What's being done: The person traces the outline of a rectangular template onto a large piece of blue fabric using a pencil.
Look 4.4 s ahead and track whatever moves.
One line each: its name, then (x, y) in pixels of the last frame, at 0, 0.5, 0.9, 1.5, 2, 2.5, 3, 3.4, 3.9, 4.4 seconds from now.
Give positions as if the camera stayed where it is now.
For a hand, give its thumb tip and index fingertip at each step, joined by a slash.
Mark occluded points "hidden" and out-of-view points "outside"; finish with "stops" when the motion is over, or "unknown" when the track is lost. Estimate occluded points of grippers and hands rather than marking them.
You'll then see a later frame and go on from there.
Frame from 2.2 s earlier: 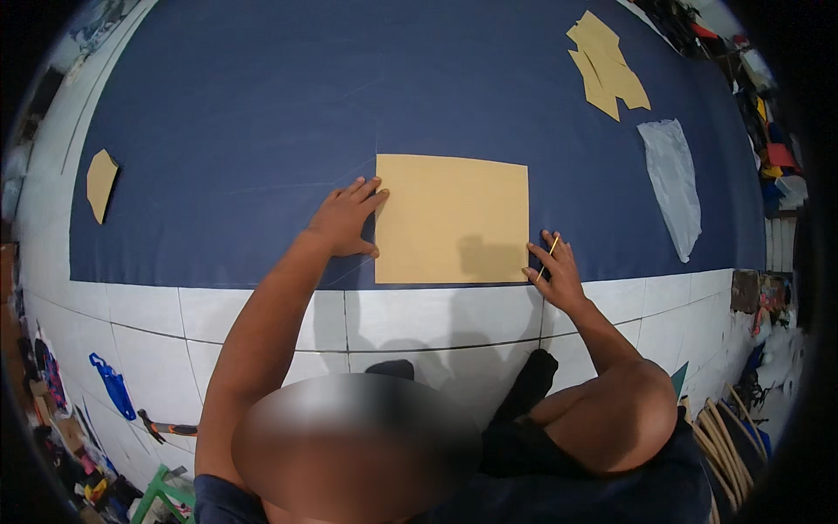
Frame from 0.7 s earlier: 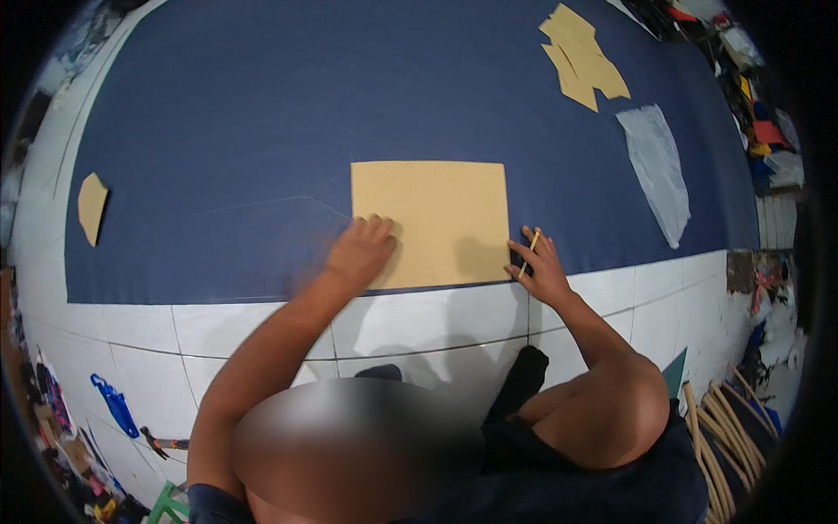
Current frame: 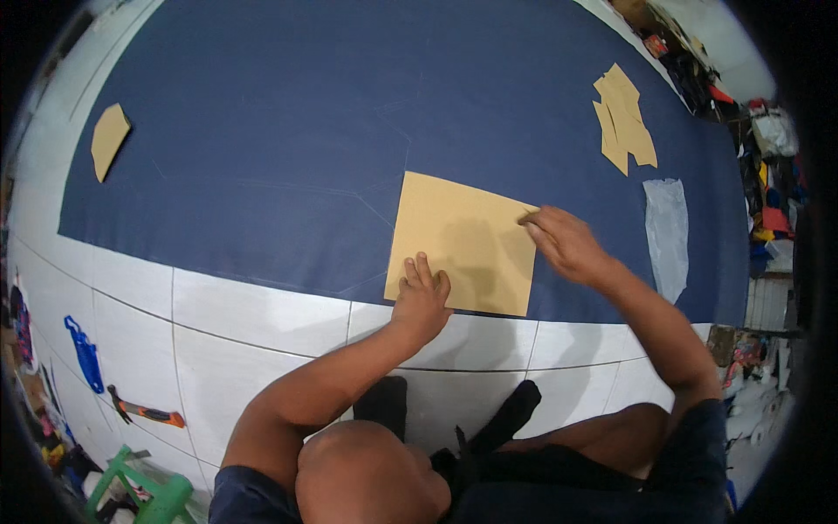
yellow pencil: (529, 219) (410, 275) (406, 283) (421, 199) (429, 164) (461, 180) (552, 215) (553, 216) (546, 229) (533, 317)
left hand: (446, 310)/(439, 270) (454, 304)/(448, 280) (461, 304)/(451, 280) (450, 303)/(448, 273) (441, 288)/(439, 258) (435, 296)/(438, 248) (438, 299)/(450, 243) (432, 299)/(444, 244) (431, 297)/(447, 241) (432, 294)/(450, 238)
right hand: (531, 233)/(522, 215) (400, 285)/(398, 279) (401, 293)/(400, 289) (415, 204)/(416, 200) (420, 167)/(424, 164) (452, 180)/(454, 178) (545, 209)/(545, 210) (550, 211)/(549, 212) (543, 227)/(545, 226) (527, 312)/(532, 310)

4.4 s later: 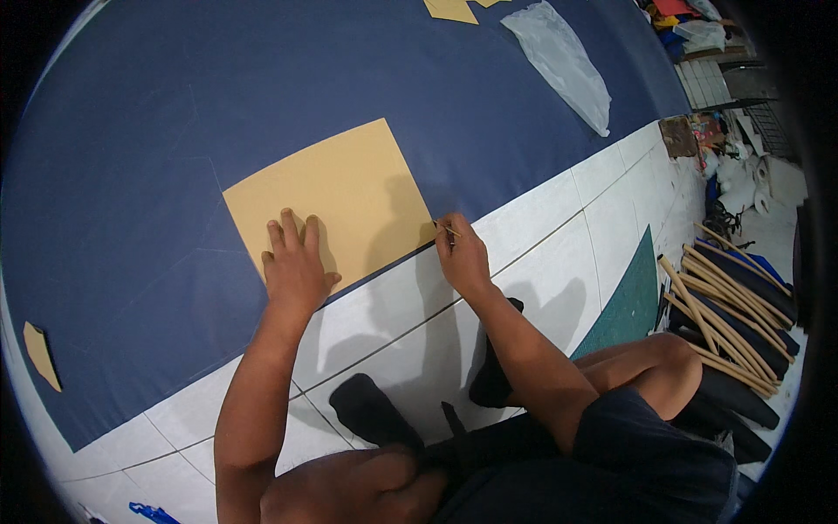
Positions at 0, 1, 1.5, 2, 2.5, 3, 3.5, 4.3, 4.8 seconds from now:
rectangular tan cardboard template: (331, 212) (333, 216) (335, 215) (333, 218) (336, 217) (324, 206) (312, 142) (292, 89) (285, 112)
yellow pencil: (449, 229) (309, 315) (310, 319) (446, 237) (460, 226) (364, 221) outside (369, 100) (365, 118)
left hand: (331, 280)/(308, 218) (305, 281)/(314, 217) (306, 276)/(313, 217) (305, 283)/(311, 218) (304, 280)/(311, 216) (257, 267)/(230, 235) (197, 298)/(175, 281) (294, 242)/(277, 226) (292, 167)/(263, 159)
right hand: (440, 229)/(444, 223) (305, 320)/(303, 312) (302, 323)/(302, 315) (435, 245)/(437, 237) (451, 228)/(454, 223) (360, 238)/(350, 217) (233, 21)/outside (359, 124)/(347, 98) (356, 144)/(344, 121)

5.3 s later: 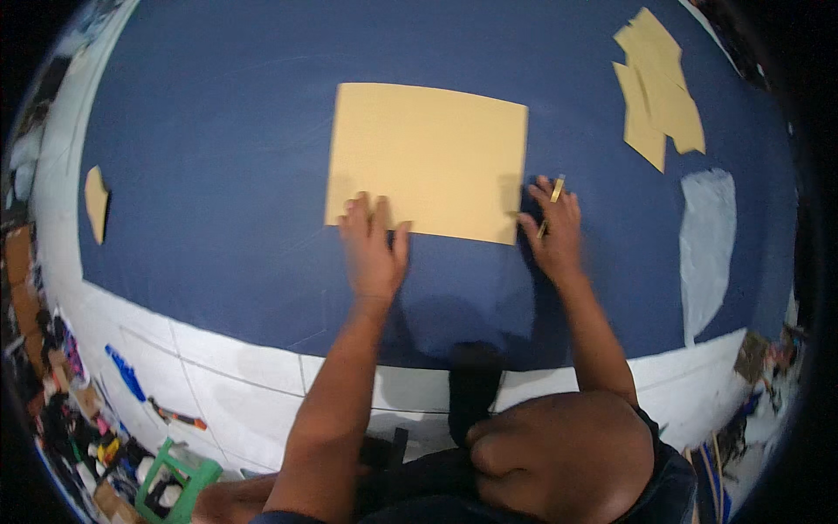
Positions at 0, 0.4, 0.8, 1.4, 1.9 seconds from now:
right hand: (523, 216)/(532, 188) (507, 228)/(521, 197) (506, 232)/(520, 199) (516, 230)/(529, 202) (526, 227)/(537, 199)

